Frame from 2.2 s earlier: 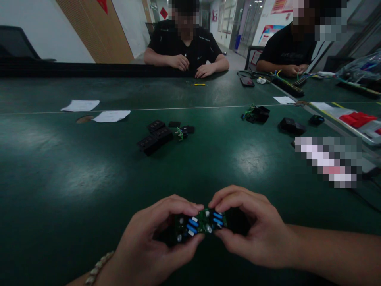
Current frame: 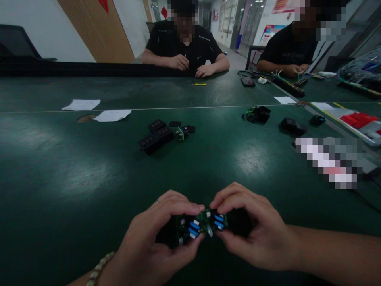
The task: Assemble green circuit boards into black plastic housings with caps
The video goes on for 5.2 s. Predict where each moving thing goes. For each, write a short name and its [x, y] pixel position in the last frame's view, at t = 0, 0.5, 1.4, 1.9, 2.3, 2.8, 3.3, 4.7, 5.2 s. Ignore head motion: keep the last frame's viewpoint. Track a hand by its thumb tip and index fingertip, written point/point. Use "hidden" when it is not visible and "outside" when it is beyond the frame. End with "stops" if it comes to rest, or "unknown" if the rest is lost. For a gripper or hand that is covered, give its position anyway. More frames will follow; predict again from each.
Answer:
small green circuit board: [189, 229] [189, 229] [189, 229] [189, 229] [189, 229] [189, 229] [189, 229] [188, 203] [191, 207]
small green circuit board: [215, 221] [216, 221] [215, 221] [215, 221] [215, 221] [215, 221] [216, 220] [218, 201] [219, 205]
left hand: [193, 230]/[203, 216] [193, 228]/[203, 215] [193, 232]/[203, 218] [193, 230]/[203, 216] [193, 232]/[202, 218] [194, 232]/[202, 217] [194, 230]/[202, 216] [193, 205]/[199, 186] [189, 205]/[197, 201]
right hand: [222, 233]/[216, 216] [222, 233]/[216, 212] [222, 233]/[217, 213] [222, 234]/[217, 215] [222, 234]/[217, 215] [222, 233]/[217, 214] [221, 233]/[217, 216] [224, 203]/[221, 198] [223, 201]/[218, 197]

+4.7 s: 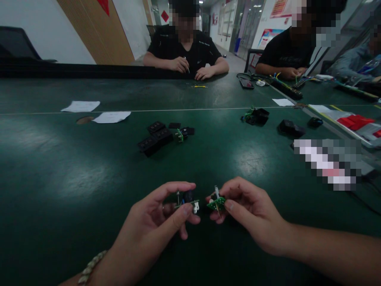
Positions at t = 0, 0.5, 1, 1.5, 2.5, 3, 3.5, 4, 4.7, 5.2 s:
small green circuit board: [187, 205] [189, 209] [190, 208] [191, 213] [187, 224] stops
small green circuit board: [217, 203] [218, 207] [215, 205] [216, 211] [213, 219] stops
left hand: [192, 207]/[197, 188] [187, 207]/[196, 203] [194, 224]/[202, 197] [195, 231]/[202, 203] [193, 232]/[204, 216] [194, 231]/[205, 216] stops
right hand: [223, 205]/[220, 200] [222, 203]/[216, 199] [217, 226]/[214, 201] [217, 229]/[212, 204] [216, 236]/[212, 217] [216, 235]/[212, 217] [215, 236]/[211, 218] [216, 237]/[211, 218] stops

